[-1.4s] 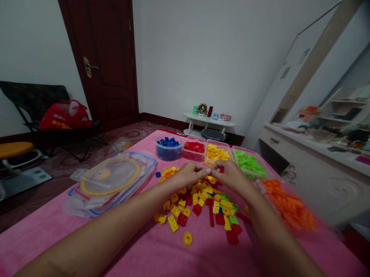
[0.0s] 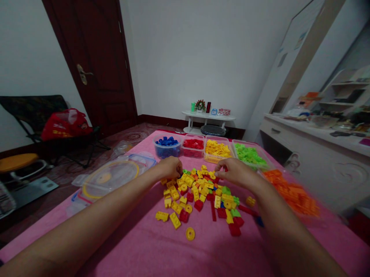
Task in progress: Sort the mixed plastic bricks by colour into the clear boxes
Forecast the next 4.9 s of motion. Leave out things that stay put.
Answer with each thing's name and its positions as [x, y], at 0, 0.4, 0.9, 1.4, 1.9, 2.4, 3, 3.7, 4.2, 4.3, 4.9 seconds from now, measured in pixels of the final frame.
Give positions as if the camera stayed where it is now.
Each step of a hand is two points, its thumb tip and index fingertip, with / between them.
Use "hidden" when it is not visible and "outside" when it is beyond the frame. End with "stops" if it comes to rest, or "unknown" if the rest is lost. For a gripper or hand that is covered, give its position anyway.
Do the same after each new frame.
small blue ring: [158, 175] [158, 175] [158, 175] [158, 175] [165, 164] [171, 155] hidden hidden hidden hidden hidden
small red brick: [223, 168] [222, 167] [221, 169] [219, 170] [218, 169] [224, 164] [223, 157] [228, 157] hidden hidden hidden
left hand: [178, 176]/[181, 175] [179, 171]/[180, 171] [178, 177]/[181, 175] [169, 141]/[172, 138] [159, 172]/[162, 171] [169, 156]/[171, 154] [168, 175]/[171, 175] [207, 166]/[207, 166] [199, 169]/[201, 168] [200, 172]/[203, 171] [205, 190]/[215, 188]
right hand: [218, 174]/[217, 174] [218, 171]/[216, 172] [214, 173]/[213, 172] [212, 174]/[211, 174] [211, 174]/[210, 173] [217, 167]/[216, 168] [236, 142]/[222, 147] [218, 158]/[221, 160] [249, 157]/[251, 159] [238, 162]/[240, 163] [219, 172]/[218, 169]

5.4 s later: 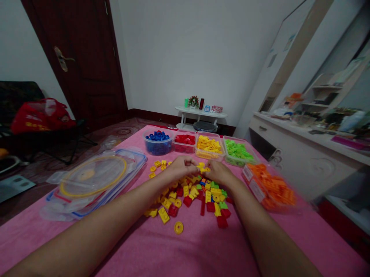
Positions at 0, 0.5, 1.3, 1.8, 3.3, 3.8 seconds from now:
left hand: [199, 170]/[199, 170] [191, 155]/[196, 158] [186, 161]/[187, 161] [185, 170]/[186, 167] [191, 139]/[192, 142] [169, 168]/[177, 166]
right hand: [204, 173]/[207, 169] [207, 170]/[206, 165] [196, 167]/[197, 167] [196, 166]/[193, 163] [241, 126]/[236, 129] [221, 138]/[206, 145]

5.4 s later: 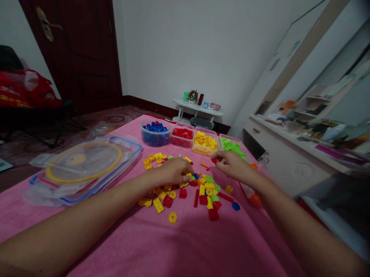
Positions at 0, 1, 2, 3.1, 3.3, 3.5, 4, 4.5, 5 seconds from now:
handful of red bricks: [214, 161] [207, 174] [198, 181] [197, 147] [192, 127] [180, 128] hidden hidden hidden
blue disc: [236, 206] hidden [204, 202] stops
left hand: [191, 179]/[196, 177] [188, 173]/[192, 170] [174, 187]/[178, 184] [185, 148]/[189, 139] [179, 152]/[182, 147] [179, 156]/[182, 153] [179, 159]/[184, 156] [178, 158]/[183, 158] [179, 157]/[182, 160]
right hand: [219, 163]/[212, 161] [205, 180]/[207, 177] [193, 190]/[190, 185] [194, 135]/[191, 138] [191, 116]/[185, 122] [177, 112]/[176, 115] [156, 122]/[154, 122] [158, 128]/[159, 125] [171, 118]/[174, 117]

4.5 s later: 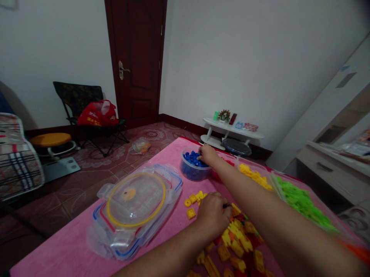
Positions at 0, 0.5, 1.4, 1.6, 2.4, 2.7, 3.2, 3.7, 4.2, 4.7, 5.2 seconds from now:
handful of red bricks: hidden hidden hidden hidden hidden hidden [249, 259] [280, 252] [274, 248] [277, 227] [262, 248]
long red strip: outside outside outside outside outside outside [243, 273] stops
left hand: [229, 209]/[233, 209] [230, 209]/[231, 212] [231, 211]/[232, 213] [232, 212]/[232, 215] outside [245, 273]/[243, 268] [225, 215]/[228, 215] [220, 241]/[216, 232] [216, 240]/[217, 232] [229, 229]/[226, 215] [266, 217]/[264, 202]
right hand: [198, 159]/[199, 155] [215, 151]/[218, 150] [250, 193]/[247, 194] [265, 233]/[259, 232] outside/[263, 270] outside/[246, 255] [254, 273]/[249, 257] [266, 260]/[273, 265] [276, 258]/[269, 251] [275, 239]/[270, 226] [257, 213]/[250, 219]

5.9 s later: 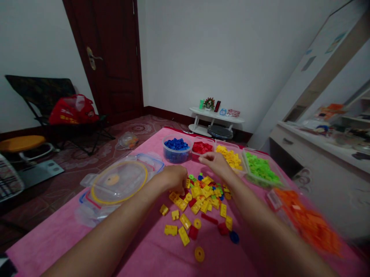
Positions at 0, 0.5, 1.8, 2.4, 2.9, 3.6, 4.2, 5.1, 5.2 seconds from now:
handful of red bricks: hidden hidden hidden [205, 181] [190, 173] [199, 186] [191, 180] [204, 157] [207, 146]
left hand: [182, 195]/[185, 190] [181, 190]/[183, 189] [182, 185]/[183, 183] [206, 170]/[210, 175] [195, 164]/[198, 166] [206, 169]/[208, 179] [204, 170]/[196, 172] [208, 150]/[211, 153] [207, 136]/[212, 140]
right hand: [200, 159]/[199, 161] [214, 194]/[212, 198] [200, 209]/[199, 207] [213, 180]/[212, 170] [217, 209]/[212, 202] [211, 182]/[209, 178] [200, 224]/[203, 220] [258, 160]/[253, 157] [260, 159]/[256, 158]

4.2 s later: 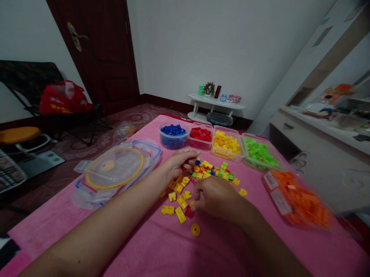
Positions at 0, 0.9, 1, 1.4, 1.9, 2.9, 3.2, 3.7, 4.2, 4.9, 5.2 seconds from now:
handful of red bricks: [187, 164] [201, 141] [204, 130] hidden hidden hidden hidden hidden hidden hidden hidden
few red and orange pieces: hidden hidden hidden hidden hidden hidden [195, 169] [194, 167] [195, 166] [191, 155] [190, 155]
small orange brick: hidden hidden hidden hidden hidden [208, 187] [208, 187] [208, 187] [207, 188] [205, 190] [206, 174]
left hand: [201, 153]/[192, 156] [205, 133]/[208, 137] [204, 120]/[210, 123] [221, 137]/[219, 141] [191, 186]/[197, 182] [199, 170]/[199, 167] [192, 172]/[197, 168] [197, 173]/[195, 169] [197, 172]/[194, 168] [192, 146]/[197, 149] [191, 144]/[196, 147]
right hand: [196, 204]/[199, 201] [257, 139]/[253, 137] [260, 138]/[255, 137] [230, 163]/[226, 165] [216, 180]/[216, 180] [209, 172]/[206, 170] [210, 172]/[202, 168] [209, 173]/[205, 172] [207, 184]/[204, 180] [206, 189]/[202, 189] [205, 178]/[201, 175]

